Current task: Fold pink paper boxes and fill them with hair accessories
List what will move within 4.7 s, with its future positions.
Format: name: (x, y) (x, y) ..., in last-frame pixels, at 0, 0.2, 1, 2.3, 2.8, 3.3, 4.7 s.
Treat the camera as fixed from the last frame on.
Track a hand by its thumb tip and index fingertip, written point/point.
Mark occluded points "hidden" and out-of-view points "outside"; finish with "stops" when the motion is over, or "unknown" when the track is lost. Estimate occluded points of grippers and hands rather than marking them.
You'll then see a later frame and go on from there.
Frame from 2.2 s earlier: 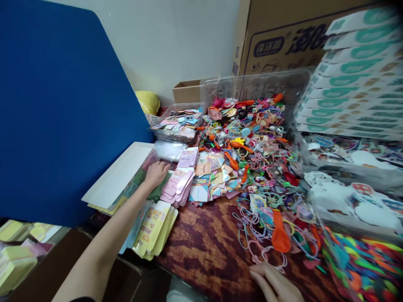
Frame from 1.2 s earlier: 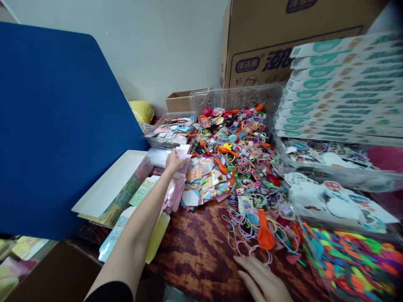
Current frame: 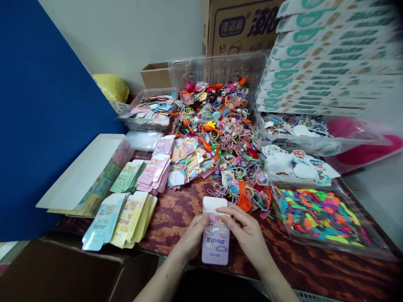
lilac printed paper box: (215, 232) (225, 229) (220, 225) (193, 201) (170, 203) (192, 203) (201, 204)
white and blue card: (176, 178) (176, 178) (176, 178) (176, 178) (180, 176) (211, 196) hidden
left hand: (210, 213)/(221, 219) (216, 220)/(216, 212) (211, 215)/(211, 197) (200, 212)/(186, 185) (180, 211)/(167, 193) (193, 213)/(189, 193) (202, 217)/(196, 195)
right hand: (223, 214)/(217, 212) (231, 211)/(231, 202) (222, 205)/(220, 205) (201, 195)/(202, 195) (186, 181)/(189, 174) (226, 199)/(221, 182) (257, 166)/(253, 179)

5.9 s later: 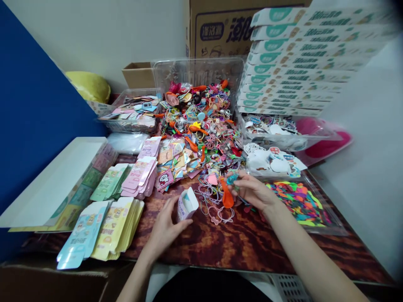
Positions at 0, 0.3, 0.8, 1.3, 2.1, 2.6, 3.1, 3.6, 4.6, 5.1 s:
lilac printed paper box: (186, 205) (183, 202) (191, 202) (195, 205) (193, 202) (208, 203) (205, 203) (198, 205) stops
green hair tie with teal charm: (231, 180) (228, 177) (199, 191) (206, 186) (197, 194) hidden hidden hidden hidden hidden
dark cartoon sticker: hidden hidden hidden hidden hidden hidden hidden (285, 160) (277, 203) (309, 198)
left hand: (189, 218)/(182, 195) (185, 216)/(178, 194) (189, 214)/(184, 194) (195, 215)/(189, 193) (196, 211)/(189, 193) (209, 212)/(200, 193) (207, 213)/(197, 194) (201, 215)/(192, 194) stops
right hand: (232, 183)/(229, 177) (226, 180)/(227, 179) (198, 192)/(200, 192) (206, 191)/(207, 196) (202, 197)/(195, 195) (286, 167)/(283, 169) (282, 165)/(283, 170) (287, 164)/(288, 169) (280, 206)/(278, 201) (312, 189)/(314, 195)

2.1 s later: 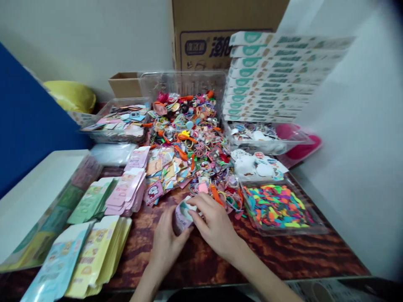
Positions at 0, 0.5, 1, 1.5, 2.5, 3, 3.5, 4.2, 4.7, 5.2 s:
lilac printed paper box: (184, 216) (199, 213) (197, 214) (189, 217) (190, 217) (191, 218) (194, 219) (213, 225) (213, 225) (203, 221)
dark cartoon sticker: hidden hidden hidden (269, 166) (266, 207) (293, 202) (292, 201) (284, 204) (221, 219) (209, 219)
left hand: (188, 223)/(180, 205) (201, 224)/(192, 203) (199, 225)/(189, 204) (193, 228)/(183, 205) (193, 228)/(184, 207) (193, 228)/(184, 206) (196, 230)/(187, 208) (212, 238)/(208, 211) (211, 238)/(209, 213) (203, 231)/(198, 207)
right hand: (192, 210)/(185, 209) (270, 172)/(268, 174) (267, 169)/(268, 174) (271, 169)/(272, 173) (268, 211)/(266, 206) (294, 193)/(296, 198) (296, 194)/(304, 203) (284, 195)/(287, 204) (223, 213)/(220, 218) (215, 225)/(207, 210)

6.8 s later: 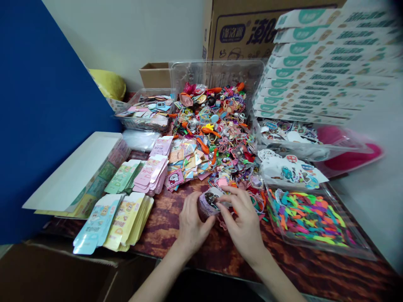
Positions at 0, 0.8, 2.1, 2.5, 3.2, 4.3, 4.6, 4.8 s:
lilac printed paper box: (209, 203) (208, 202) (223, 229) (222, 231) (221, 230) (159, 205) (160, 198) (155, 204)
left hand: (209, 212)/(203, 193) (210, 211)/(200, 193) (219, 228)/(213, 205) (217, 229)/(212, 204) (216, 225)/(213, 200) (150, 202)/(161, 186) (161, 196)/(162, 176) (163, 153)/(160, 142)
right hand: (221, 201)/(217, 201) (214, 206)/(208, 202) (226, 212)/(227, 214) (224, 212)/(223, 216) (228, 217)/(221, 210) (206, 239)/(201, 236) (206, 238)/(202, 237) (206, 236)/(201, 233)

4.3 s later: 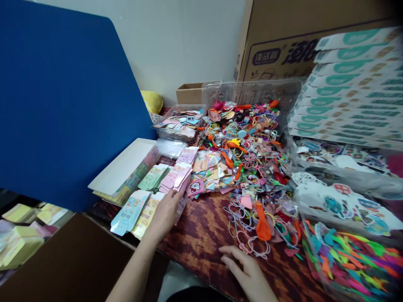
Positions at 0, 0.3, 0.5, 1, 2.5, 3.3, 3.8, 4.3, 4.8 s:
lilac printed paper box: (188, 155) (188, 155) (188, 155) (190, 152) (229, 218) (237, 237) (243, 237) (242, 241) (237, 250)
left hand: (173, 203)/(184, 190) (183, 199)/(186, 182) (190, 161)/(188, 151) (191, 154)/(186, 151) (236, 240)/(243, 222) (231, 228)/(234, 230) (234, 226)/(233, 209) (235, 233)/(235, 220) (230, 236)/(234, 213)
right hand: (223, 255)/(218, 251) (223, 254)/(218, 252) (223, 251)/(218, 249) (225, 248)/(220, 244) (241, 225)/(243, 206) (240, 223)/(246, 238) (251, 224)/(252, 211) (252, 223)/(248, 216) (243, 222)/(246, 227)

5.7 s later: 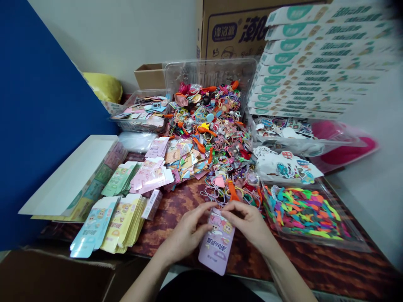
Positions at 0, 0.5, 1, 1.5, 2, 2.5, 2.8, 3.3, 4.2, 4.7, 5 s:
lilac printed paper box: (217, 241) (212, 240) (204, 210) (189, 200) (185, 202) (190, 202) (190, 202) (190, 205) (195, 208) (194, 208) (196, 206)
pale hair tie with charm: hidden hidden hidden (218, 178) (232, 187) (242, 195) (231, 194) (238, 191) hidden hidden hidden
left hand: (211, 226)/(218, 205) (209, 223)/(213, 214) (209, 221)/(199, 194) (195, 214)/(188, 194) (191, 211)/(184, 193) (195, 211)/(189, 192) (193, 217)/(186, 193) (190, 218)/(186, 194) (193, 221)/(191, 196) (193, 220)/(191, 195) (198, 219)/(194, 193)
right hand: (220, 212)/(221, 217) (217, 219)/(210, 216) (206, 209)/(200, 204) (218, 178)/(220, 184) (233, 179)/(236, 184) (238, 187)/(240, 186) (229, 198)/(226, 189) (235, 186)/(234, 194) (222, 192)/(218, 190) (224, 188)/(222, 192) (217, 186)/(224, 184)

